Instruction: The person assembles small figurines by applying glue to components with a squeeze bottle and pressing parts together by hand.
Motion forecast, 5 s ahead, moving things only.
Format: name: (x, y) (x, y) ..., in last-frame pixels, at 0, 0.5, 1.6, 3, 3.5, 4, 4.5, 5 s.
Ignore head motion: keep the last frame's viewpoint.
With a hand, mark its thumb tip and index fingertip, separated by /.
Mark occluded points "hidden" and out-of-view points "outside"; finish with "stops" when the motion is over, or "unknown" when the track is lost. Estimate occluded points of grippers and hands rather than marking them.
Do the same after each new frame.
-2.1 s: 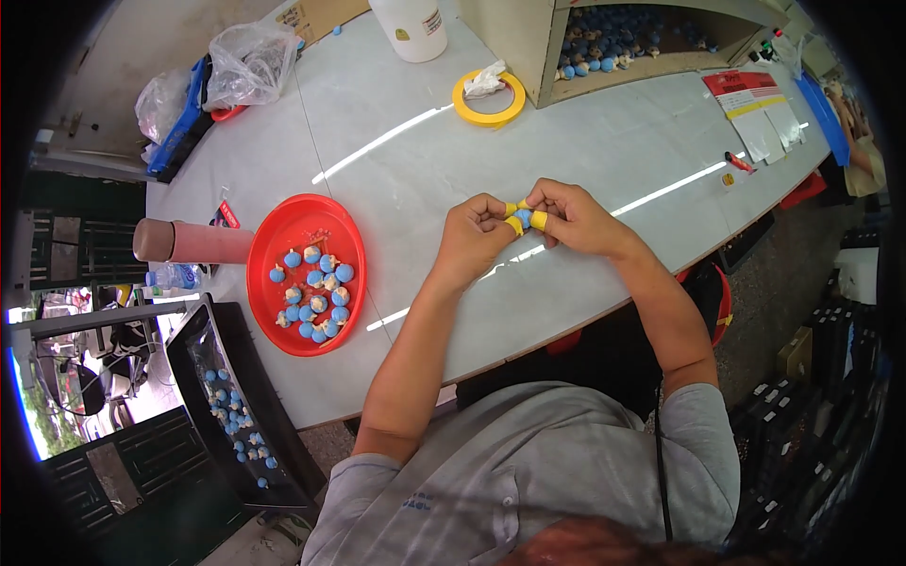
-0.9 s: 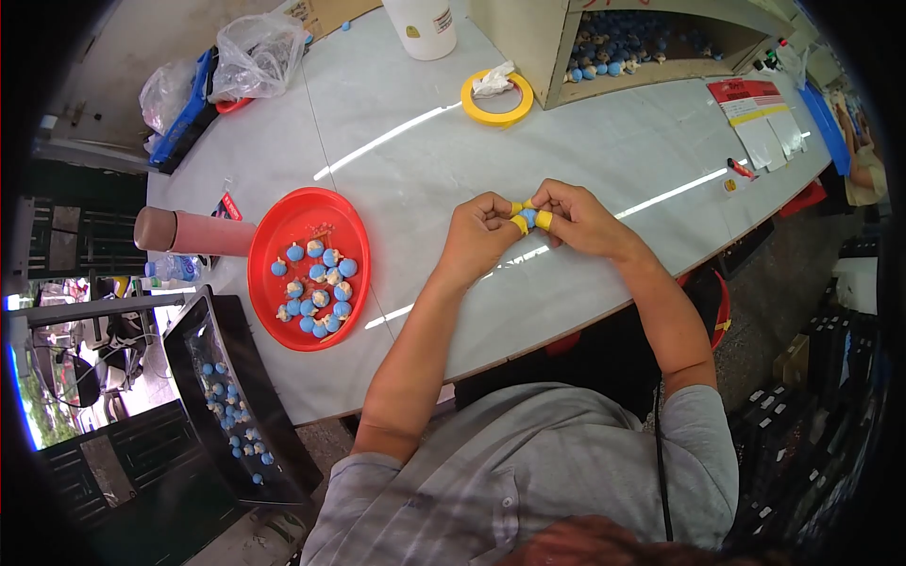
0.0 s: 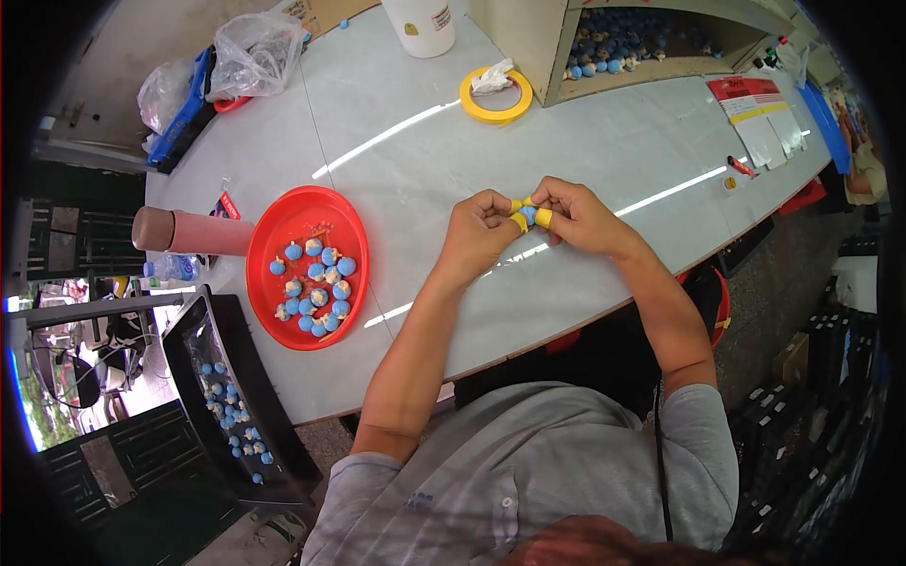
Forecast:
blue-capped figurine head: (528, 214) (529, 215) (526, 213) (516, 195) (521, 198) stops
left hand: (519, 222)/(518, 213) (520, 222)/(519, 212) (520, 218)/(517, 210) (507, 198)/(508, 194) (515, 202)/(512, 196) (516, 201)/(514, 195) (512, 202)/(517, 196) (515, 211)/(516, 200)
right hand: (540, 214)/(534, 209) (540, 214)/(535, 209) (538, 213)/(531, 208) (529, 197)/(517, 192) (530, 198)/(522, 197) (533, 198)/(523, 196) (534, 198)/(525, 202) (534, 204)/(525, 203)

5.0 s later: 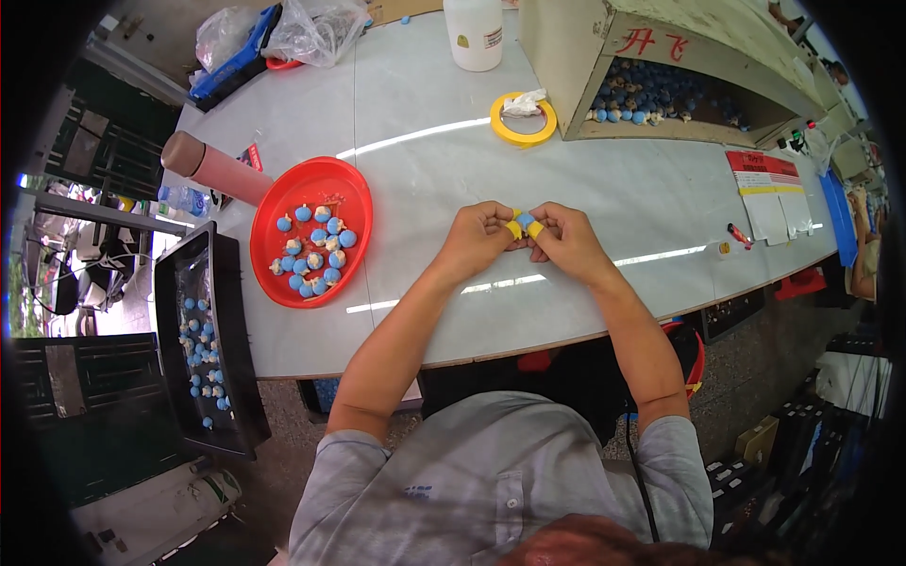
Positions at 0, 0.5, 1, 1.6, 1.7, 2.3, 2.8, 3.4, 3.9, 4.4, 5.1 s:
left hand: (514, 228)/(518, 219) (516, 229)/(519, 220) (517, 222)/(518, 217) (517, 227)/(518, 221) (518, 227)/(518, 221) (513, 219)/(517, 214) (516, 210)/(522, 210) (529, 229)/(517, 205) (512, 221)/(526, 209) (512, 221)/(528, 210) (520, 233)/(529, 218)
right hand: (533, 225)/(526, 223) (534, 226)/(527, 223) (535, 223)/(527, 221) (531, 226)/(527, 223) (531, 226)/(528, 223) (539, 221)/(530, 223) (536, 222)/(532, 222) (542, 229)/(544, 215) (537, 234)/(540, 216) stops

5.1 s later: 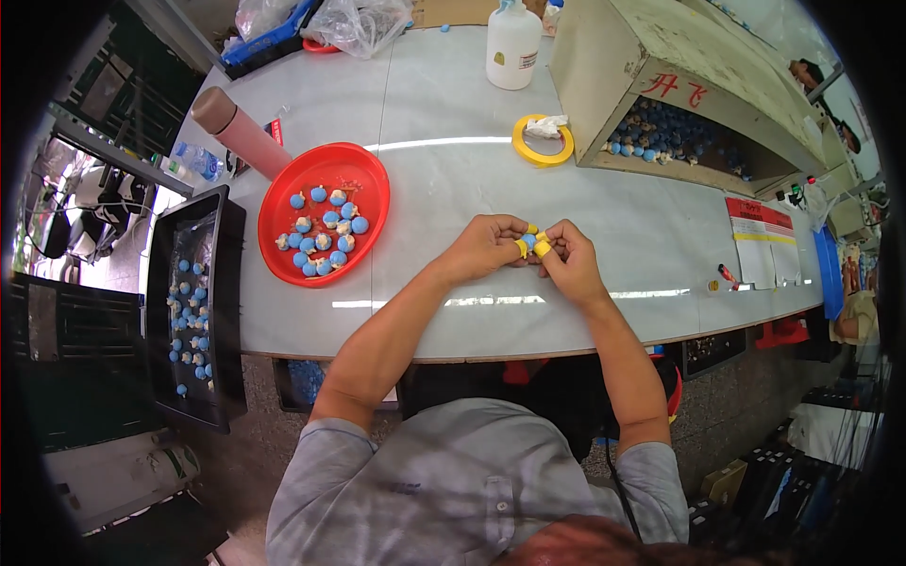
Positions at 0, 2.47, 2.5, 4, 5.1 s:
blue-capped figurine head: (529, 242) (368, 186) stops
blue-capped figurine head: hidden (545, 231) (540, 229) (530, 264) (527, 262)
small translucent glue squeeze bottle: (715, 284) (715, 284) (715, 284) (573, 287) (565, 289)
left hand: (525, 246)/(536, 234) (552, 237)/(545, 224) (548, 236)/(542, 222) (526, 268)/(532, 259) (526, 262)/(530, 258)
right hand: (541, 243)/(545, 239) (585, 269)/(605, 249) (601, 271)/(624, 254) (565, 283)/(572, 269) (555, 283)/(564, 273)

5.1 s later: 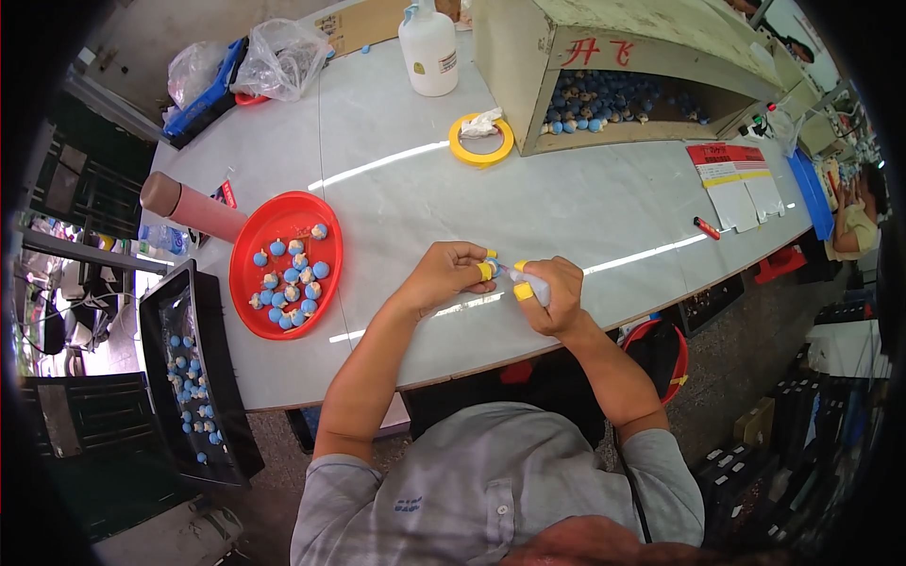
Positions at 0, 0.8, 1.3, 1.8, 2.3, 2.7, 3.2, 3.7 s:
blue-capped figurine head: (491, 266) (489, 266) (488, 266) (489, 266) (489, 266) (488, 267) (483, 253) (468, 251)
small translucent glue squeeze bottle: (532, 286) (533, 285) (532, 286) (533, 289) (533, 288) (532, 293) (601, 246) (699, 239)
right hand: (522, 281)/(528, 270) (520, 282)/(525, 269) (518, 283)/(524, 271) (519, 284)/(524, 274) (518, 284)/(524, 272) (516, 288)/(522, 278) (591, 247)/(598, 229) (691, 234)/(705, 230)

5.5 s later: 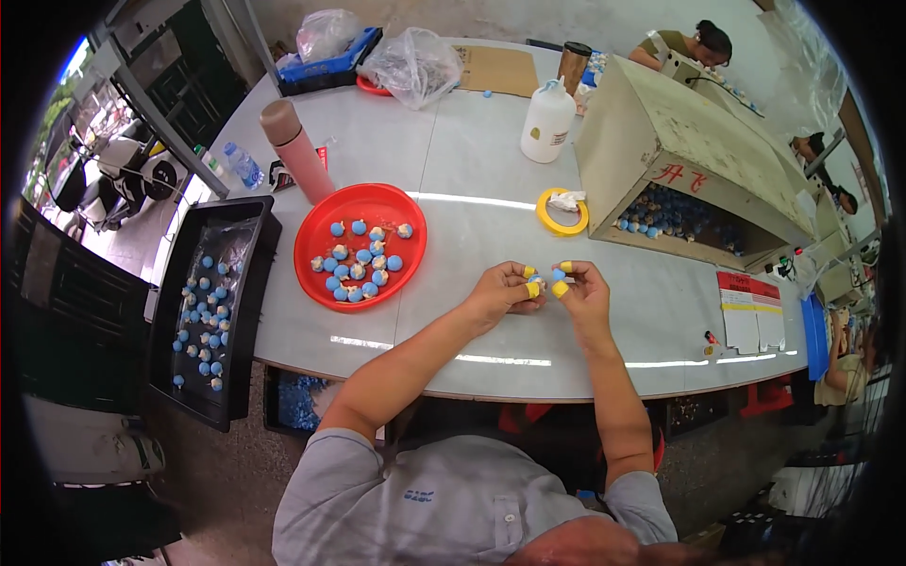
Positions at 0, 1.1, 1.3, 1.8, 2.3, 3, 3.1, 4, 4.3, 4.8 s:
small blue figurine cap piece: (558, 275) (544, 286) (543, 287) (543, 287) (545, 289) (552, 282) (556, 282) (544, 288) stops
left hand: (539, 284)/(536, 277) (532, 282)/(538, 279) (533, 283)/(539, 280) (533, 283)/(538, 282) (534, 282)/(538, 282) (533, 280)/(537, 286) (532, 280)/(536, 286) (544, 300)/(541, 282) stops
right hand: (559, 280)/(565, 263) (545, 294)/(551, 278) (549, 293)/(552, 280) (551, 294)/(552, 281) (552, 293)/(554, 283) (552, 284)/(555, 279) (552, 284)/(553, 283) (558, 289)/(547, 288) stops

